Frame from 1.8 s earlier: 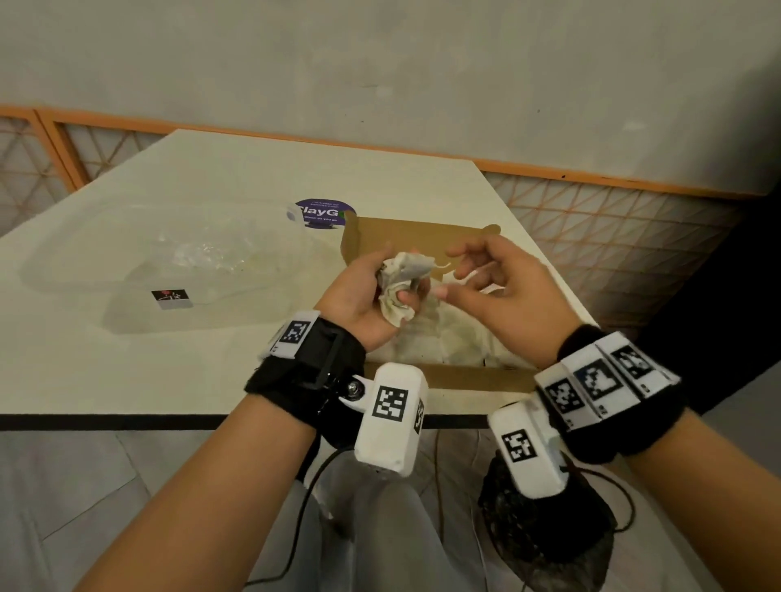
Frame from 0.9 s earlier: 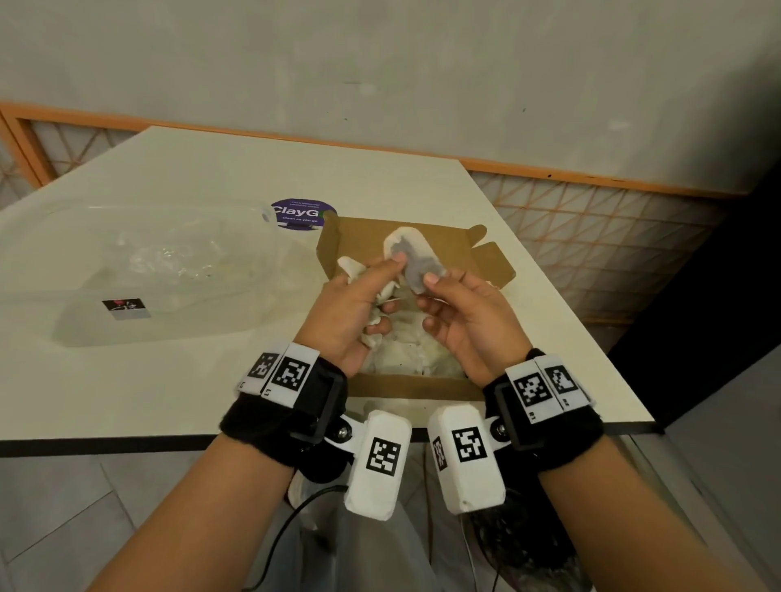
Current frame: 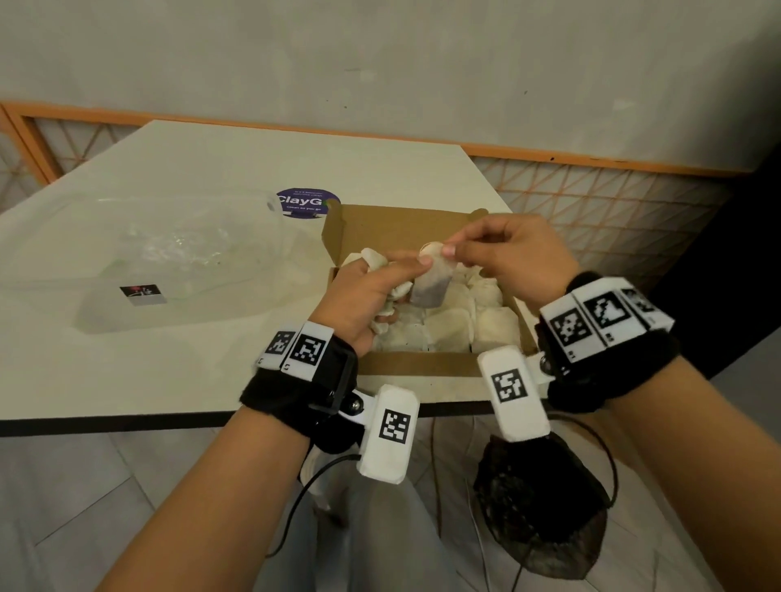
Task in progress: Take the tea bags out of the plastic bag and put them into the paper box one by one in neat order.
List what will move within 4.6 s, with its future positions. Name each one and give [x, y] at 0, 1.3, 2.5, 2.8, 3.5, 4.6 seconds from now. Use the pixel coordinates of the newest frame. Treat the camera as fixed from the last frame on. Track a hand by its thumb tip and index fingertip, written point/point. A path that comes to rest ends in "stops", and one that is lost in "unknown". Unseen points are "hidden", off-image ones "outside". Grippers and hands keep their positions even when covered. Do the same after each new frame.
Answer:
bunch of white tea bags: [381, 278] [370, 280] [376, 276] [383, 274] [372, 253] [368, 275]
greyish tea bag: [431, 276] [497, 325] [506, 346] hidden hidden hidden
left hand: [426, 255]/[424, 260] [377, 229]/[389, 242] [364, 233]/[392, 239] [373, 233]/[418, 232] [408, 257]/[409, 249] [370, 213]/[390, 226]
right hand: [443, 245]/[446, 243] [498, 301]/[486, 278] [429, 263]/[434, 266] [385, 270]/[382, 247] [395, 276]/[413, 272] [429, 249]/[423, 246]

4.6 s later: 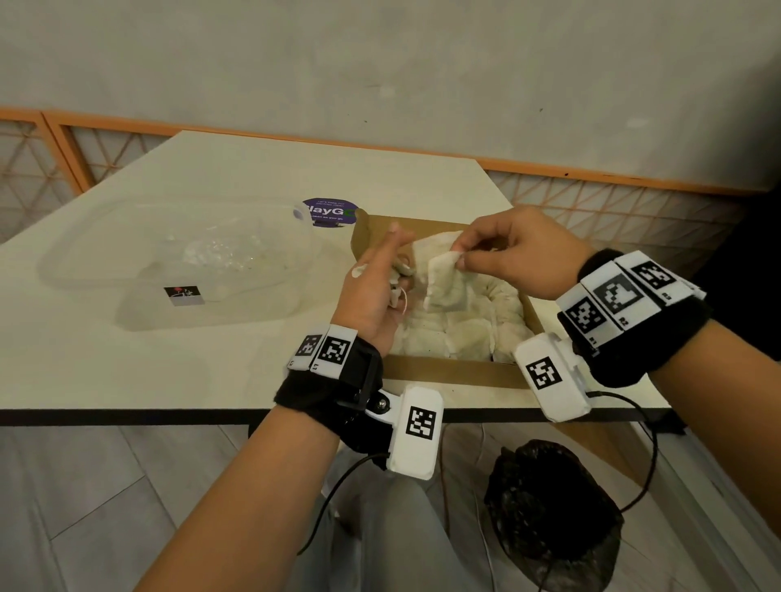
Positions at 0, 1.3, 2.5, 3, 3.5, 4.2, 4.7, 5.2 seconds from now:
bunch of white tea bags: [395, 283] [401, 280] [401, 290] [403, 289] [391, 287] [395, 288] [402, 284] [425, 281]
white tea bag: [444, 280] [455, 278] [464, 338] [468, 339] [468, 339] hidden hidden hidden
white tea bag: hidden hidden hidden hidden [445, 271] [470, 331] [472, 334] [474, 337]
left hand: [400, 224]/[418, 236] [454, 269]/[440, 278] [403, 235]/[421, 254] [393, 240]/[430, 259] [433, 246]/[429, 255] [428, 254]/[424, 261] [383, 219]/[430, 251] [438, 265]/[440, 250]
right hand: [455, 260]/[449, 256] [460, 257]/[458, 238] [471, 325]/[452, 319] [465, 302]/[457, 297] [457, 255]/[456, 250] [476, 348]/[484, 323] [423, 285]/[432, 272] [441, 247]/[439, 250]

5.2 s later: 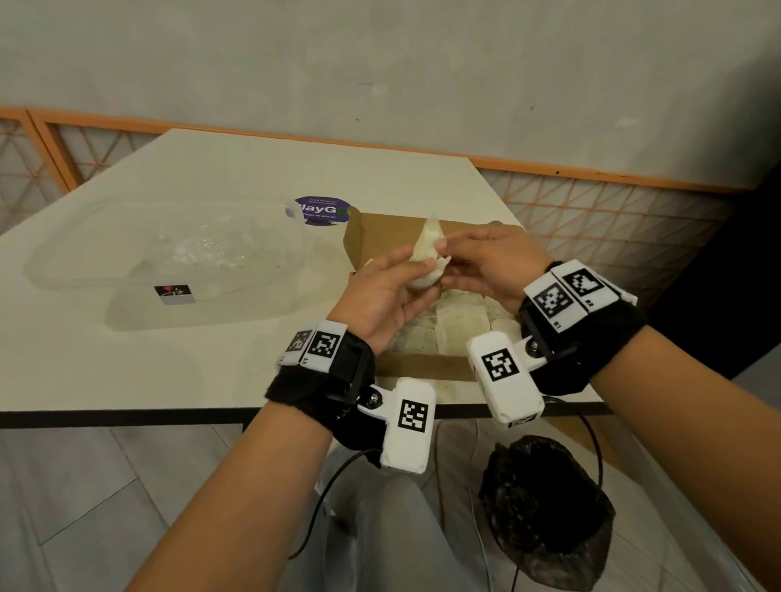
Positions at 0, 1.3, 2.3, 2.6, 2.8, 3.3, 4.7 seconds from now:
bunch of white tea bags: [417, 278] [396, 280] [373, 276] [374, 277] [375, 278] [381, 274] hidden
white tea bag: [428, 247] hidden [421, 328] [430, 306] [464, 314] [460, 332] [417, 335]
left hand: [431, 262]/[432, 248] [405, 250]/[411, 246] [357, 228]/[382, 231] [362, 230]/[382, 232] [362, 231]/[382, 232] [376, 253]/[382, 235] [334, 272]/[332, 250]
right hand: [434, 244]/[431, 247] [424, 294]/[434, 281] [420, 320]/[412, 314] [434, 293]/[424, 288] [463, 301]/[449, 300] [458, 328]/[449, 311] [418, 302]/[407, 292]

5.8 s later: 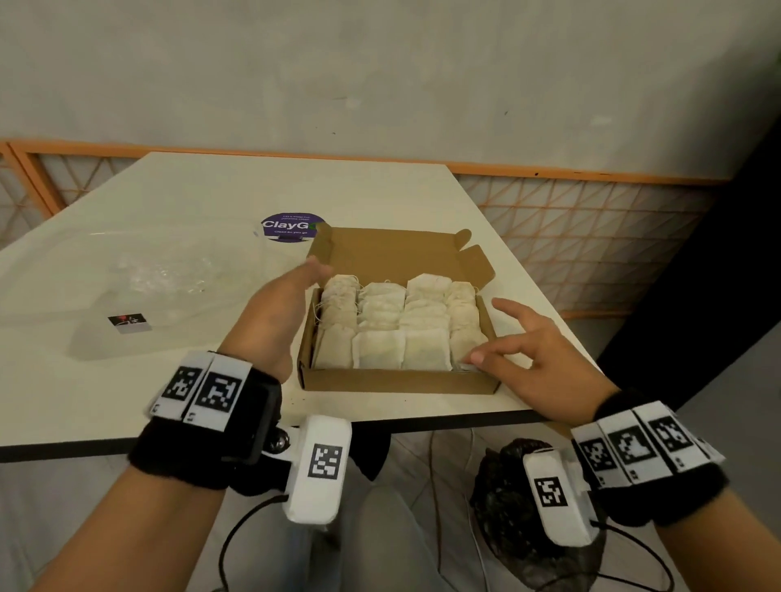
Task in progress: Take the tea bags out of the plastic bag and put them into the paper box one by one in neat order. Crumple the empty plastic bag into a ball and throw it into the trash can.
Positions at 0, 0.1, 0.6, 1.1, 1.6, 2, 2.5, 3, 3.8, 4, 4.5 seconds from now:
clear plastic tub: [132, 290] [132, 290] [132, 290] [157, 271] [194, 274] [169, 273] stops
clear plastic bag: [162, 276] [162, 276] [162, 276] [162, 276] [162, 276] [192, 277] [151, 167] [162, 224] [158, 226] [116, 211] [600, 383]
left hand: [320, 258]/[343, 268] [325, 272]/[351, 286] [285, 256]/[285, 241] [265, 293]/[267, 293] [211, 226]/[201, 225] [208, 279]/[173, 292] [237, 228]/[221, 201] [232, 256]/[212, 236] [270, 230]/[254, 212] [294, 211]/[282, 189] [327, 455]/[345, 435]
right hand: [469, 361]/[458, 364] [472, 353]/[462, 361] [474, 340]/[470, 339] [456, 308]/[449, 311] [447, 254]/[467, 240] [328, 242]/[333, 226] [246, 185]/[290, 174] [335, 196]/[326, 211] [288, 292]/[282, 271] [250, 251]/[287, 144] [601, 362]/[587, 359]

